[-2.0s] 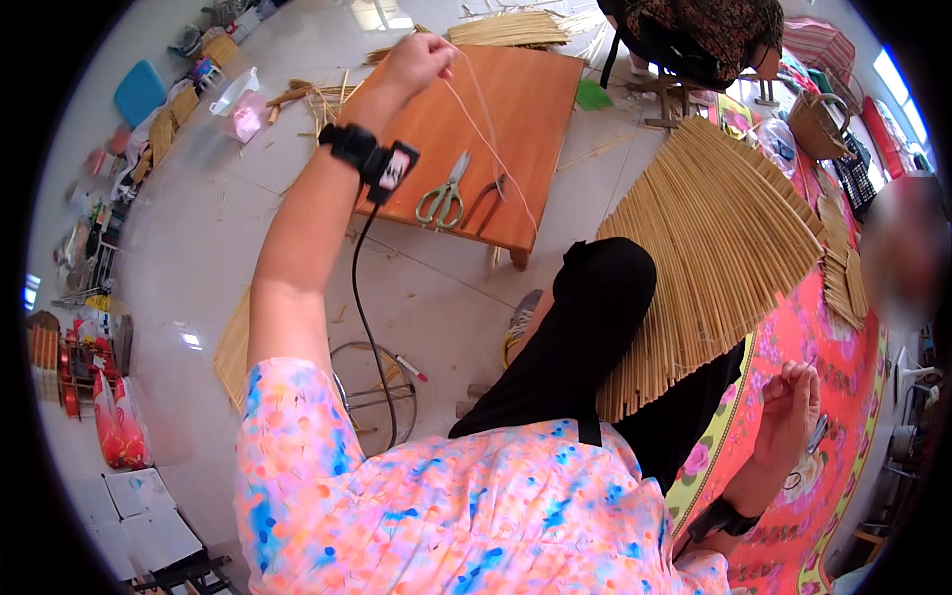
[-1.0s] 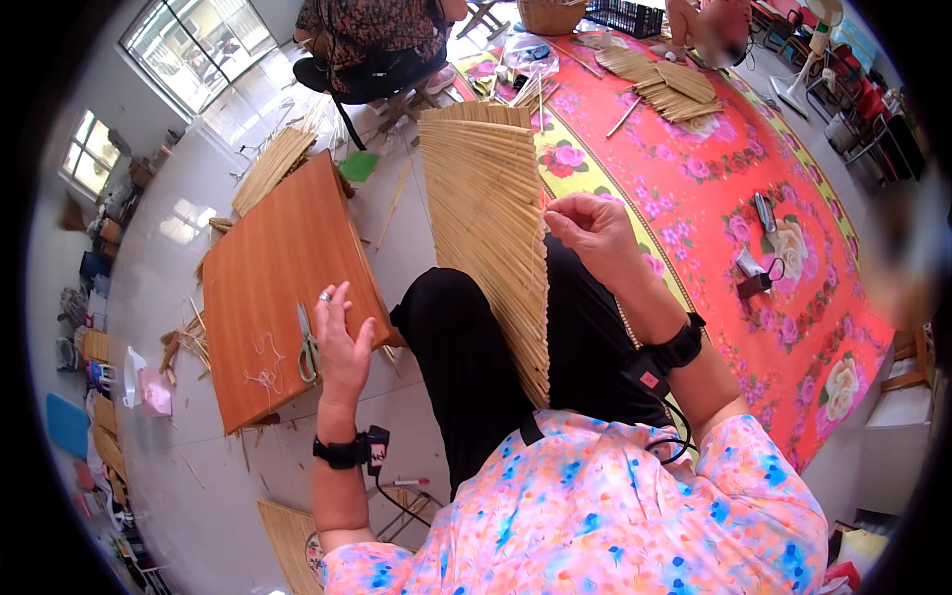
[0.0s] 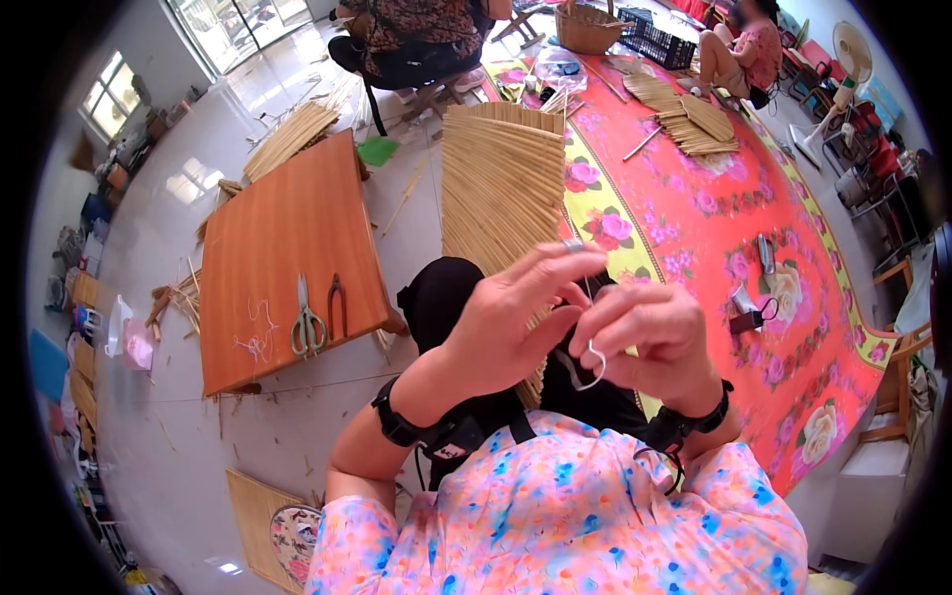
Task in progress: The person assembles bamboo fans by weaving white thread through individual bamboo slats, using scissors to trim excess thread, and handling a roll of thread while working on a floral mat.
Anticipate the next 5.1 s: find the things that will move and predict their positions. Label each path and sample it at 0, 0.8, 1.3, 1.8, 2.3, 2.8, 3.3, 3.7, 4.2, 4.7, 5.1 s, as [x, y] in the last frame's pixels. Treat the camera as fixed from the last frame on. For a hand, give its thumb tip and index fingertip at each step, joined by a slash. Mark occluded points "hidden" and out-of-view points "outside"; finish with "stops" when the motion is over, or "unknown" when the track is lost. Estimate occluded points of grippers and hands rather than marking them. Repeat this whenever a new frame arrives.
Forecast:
white thread: [598, 364] [467, 304] [514, 289] [507, 316] [511, 314] [507, 278] [498, 283] [505, 283] [498, 270] [502, 279] [511, 281]
left hand: [578, 309]/[600, 264] [406, 370]/[408, 387] [486, 331]/[496, 326] [496, 330]/[500, 331] [509, 330]/[512, 335] [483, 320]/[483, 320] [494, 328]/[487, 336] [495, 322]/[490, 332] stops
right hand: [590, 360]/[595, 356] [555, 328]/[552, 321] [518, 353]/[510, 352] [512, 339]/[505, 328] [515, 317]/[524, 318] [502, 343]/[504, 337] [510, 326]/[518, 323] stops

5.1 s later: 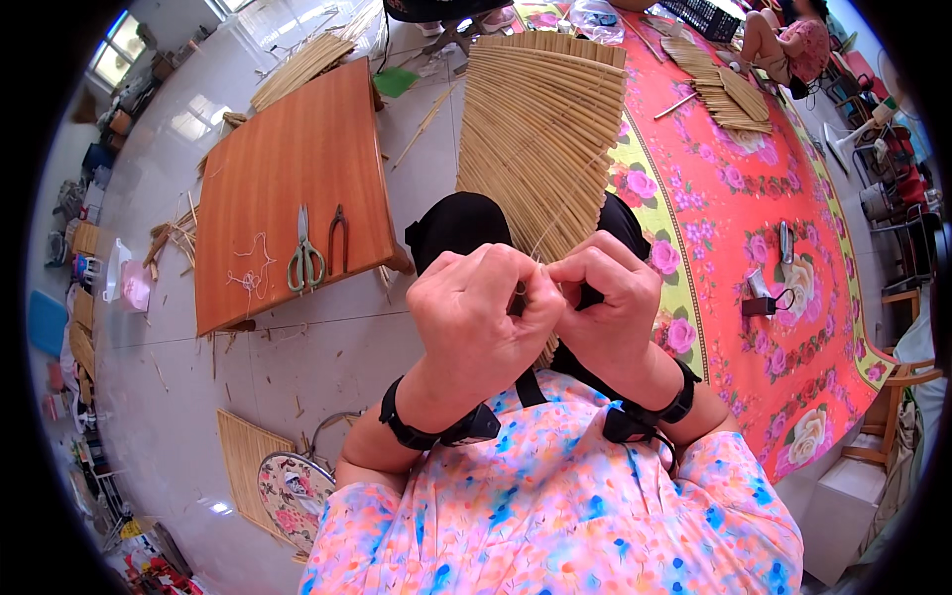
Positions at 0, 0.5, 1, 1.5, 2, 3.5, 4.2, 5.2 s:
white thread: [549, 228] [550, 232] [551, 237] [547, 252] [539, 261] [537, 229] [543, 233] [545, 233]
right hand: [538, 277]/[553, 276] [537, 280]/[553, 278] [536, 283]/[552, 280] [536, 280]/[548, 278] [541, 271]/[548, 249] [529, 278]/[543, 277] stops

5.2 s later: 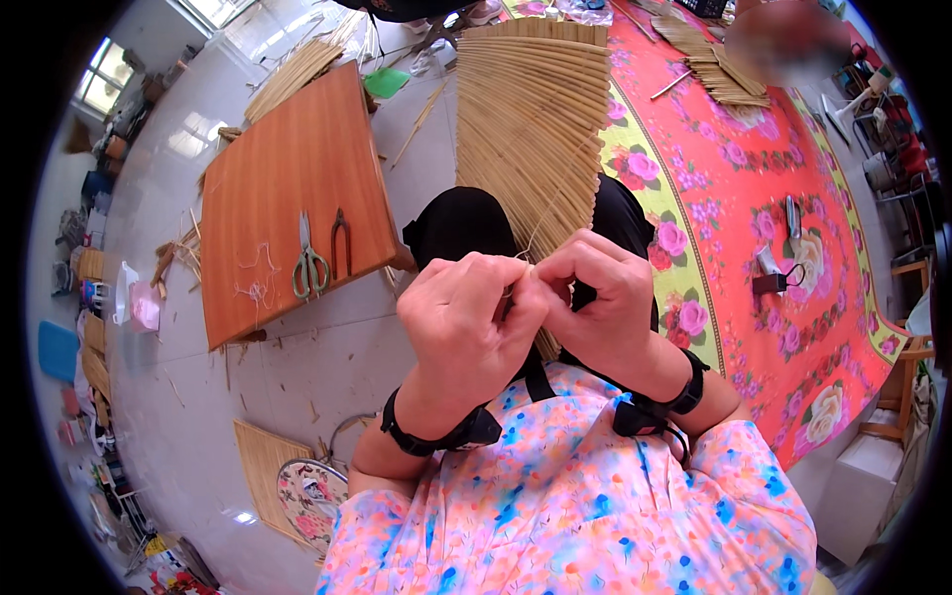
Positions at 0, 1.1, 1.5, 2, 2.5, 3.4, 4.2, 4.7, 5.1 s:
white thread: [540, 223] [553, 219] [554, 218] [550, 222] [536, 258] [527, 238] [515, 264] [520, 203] [522, 195]
metal sewing needle: hidden hidden hidden hidden [536, 262] hidden [553, 270] [387, 227] [438, 209]
left hand: [522, 276]/[520, 283] [528, 275]/[525, 281] [529, 278]/[526, 281] [526, 273]/[522, 273] [532, 269]/[521, 276] [541, 282]/[544, 286] [533, 266]/[532, 236] [429, 245]/[445, 233] [461, 238]/[465, 237]
right hand: [529, 279]/[542, 275] [531, 276]/[546, 273] [532, 278]/[547, 275] [535, 274]/[546, 272] [543, 261]/[545, 250] [560, 262]/[548, 262] [569, 243]/[559, 250] [599, 229]/[598, 232] [626, 157]/[634, 130]

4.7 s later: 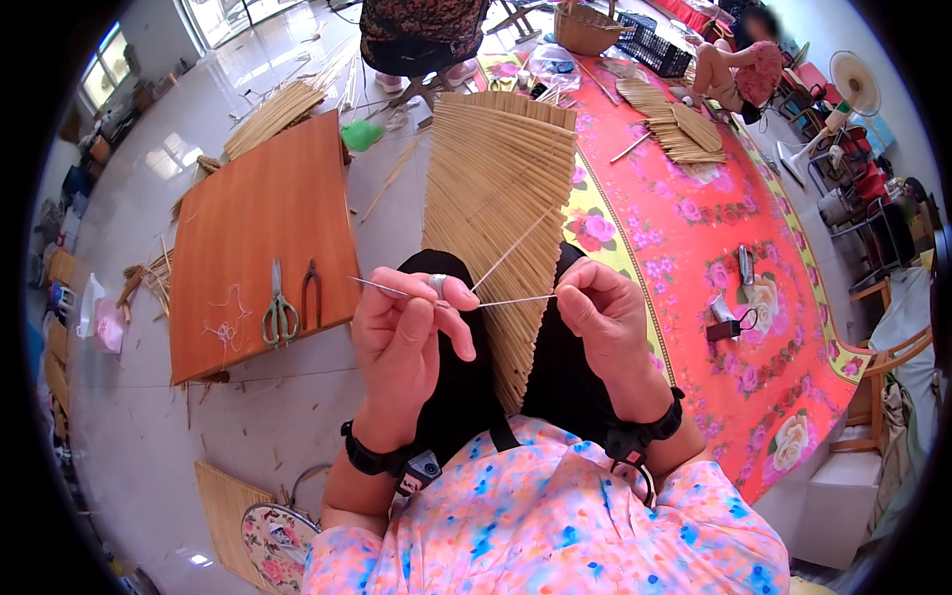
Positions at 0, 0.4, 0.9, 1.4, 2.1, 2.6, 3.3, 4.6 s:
bamboo slat fan panel: [498, 211] [498, 211] [495, 206] [515, 205] [541, 181] [511, 177] [509, 245] [485, 232]
white thread: [494, 269] [497, 263] [509, 252] [563, 220] [568, 144] [620, 183] [464, 211] [499, 243]
metal sewing needle: [379, 286] [422, 272] [467, 272] hidden hidden hidden [393, 151] [516, 264]
left hand: [417, 304]/[429, 294] [443, 299]/[445, 298] [464, 301]/[463, 297] [542, 265]/[542, 261] [560, 103]/[561, 111] [654, 242]/[657, 236] [400, 191]/[408, 191] [486, 281]/[493, 268]
right hand: [561, 292]/[560, 294] [586, 225]/[594, 200] [571, 150]/[526, 122] [605, 141]/[601, 134] [648, 153]/[657, 135] [622, 151]/[639, 128] [573, 217]/[600, 209] [570, 295]/[581, 242]

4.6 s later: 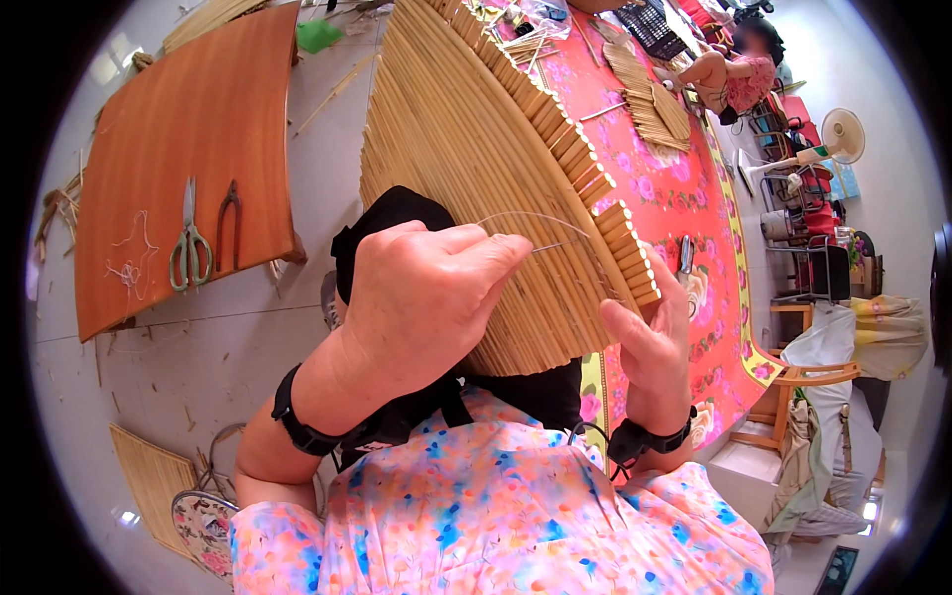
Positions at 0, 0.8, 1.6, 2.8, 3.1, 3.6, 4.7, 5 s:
bamboo slat fan panel: [491, 186] [489, 182] [495, 182] [496, 184] [479, 204] [464, 181] [497, 196] [478, 184]
white thread: [528, 214] [530, 226] [532, 229] [530, 230] [478, 237] hidden [497, 217] [518, 217]
metal sewing needle: [546, 248] [544, 252] [545, 253] [548, 252] [491, 265] hidden [512, 240] [484, 220]
left hand: [501, 260]/[514, 246] [497, 267]/[509, 255] [491, 274]/[500, 263] [491, 273]/[500, 262] [448, 282]/[465, 270] [345, 316]/[354, 290] [463, 263]/[483, 247] [423, 252]/[430, 244]
right hand: [605, 301]/[612, 233] [601, 316]/[600, 248] [598, 317]/[598, 244] [594, 319]/[593, 244] [537, 361]/[554, 244] [510, 418]/[483, 253] [556, 336]/[567, 228] [584, 290]/[579, 252]

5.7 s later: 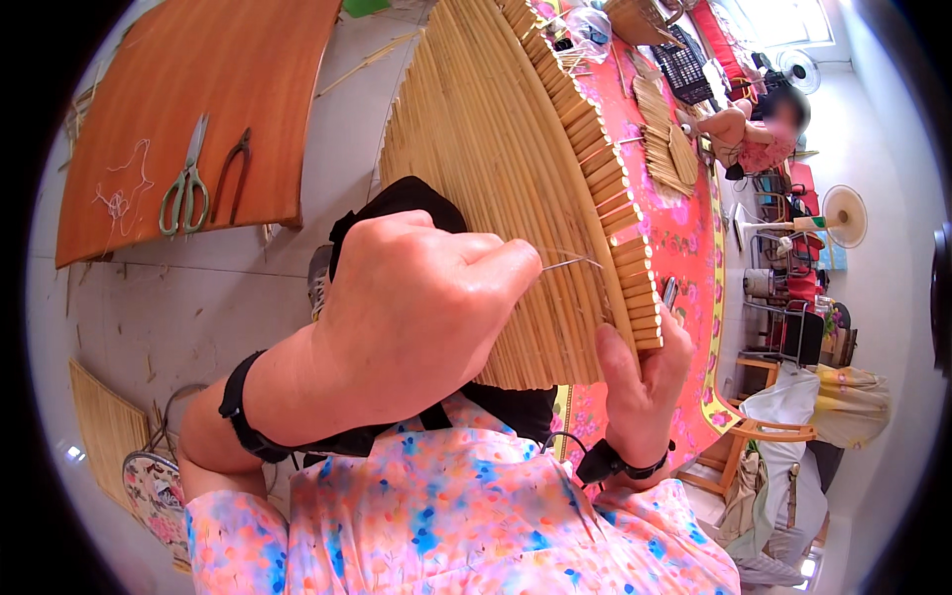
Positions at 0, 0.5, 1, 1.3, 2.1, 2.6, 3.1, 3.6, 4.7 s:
bamboo slat fan panel: [506, 186] [506, 183] [510, 181] [515, 176] [514, 192] [518, 197] [533, 201] [554, 197] [534, 188]
white thread: [565, 254] [573, 265] [574, 264] [570, 264] [550, 282] [557, 279] [511, 276] hidden hidden
metal sewing needle: [561, 265] [556, 271] [559, 268] [560, 268] [564, 289] [561, 286] [510, 286] hidden hidden
left hand: [498, 279]/[499, 276] [495, 287]/[505, 279] [492, 281]/[504, 276] [490, 281]/[503, 275] [502, 316]/[534, 293] [500, 305]/[526, 287] [471, 298]/[501, 283] [423, 311]/[455, 288] [448, 307]/[473, 295]
right hand: [608, 325]/[612, 292] [606, 330]/[609, 296] [595, 339]/[600, 302] [591, 343]/[601, 302] [580, 369]/[598, 302] [572, 398]/[599, 287] [543, 416]/[570, 271] [559, 424]/[568, 275] [550, 420]/[563, 287]

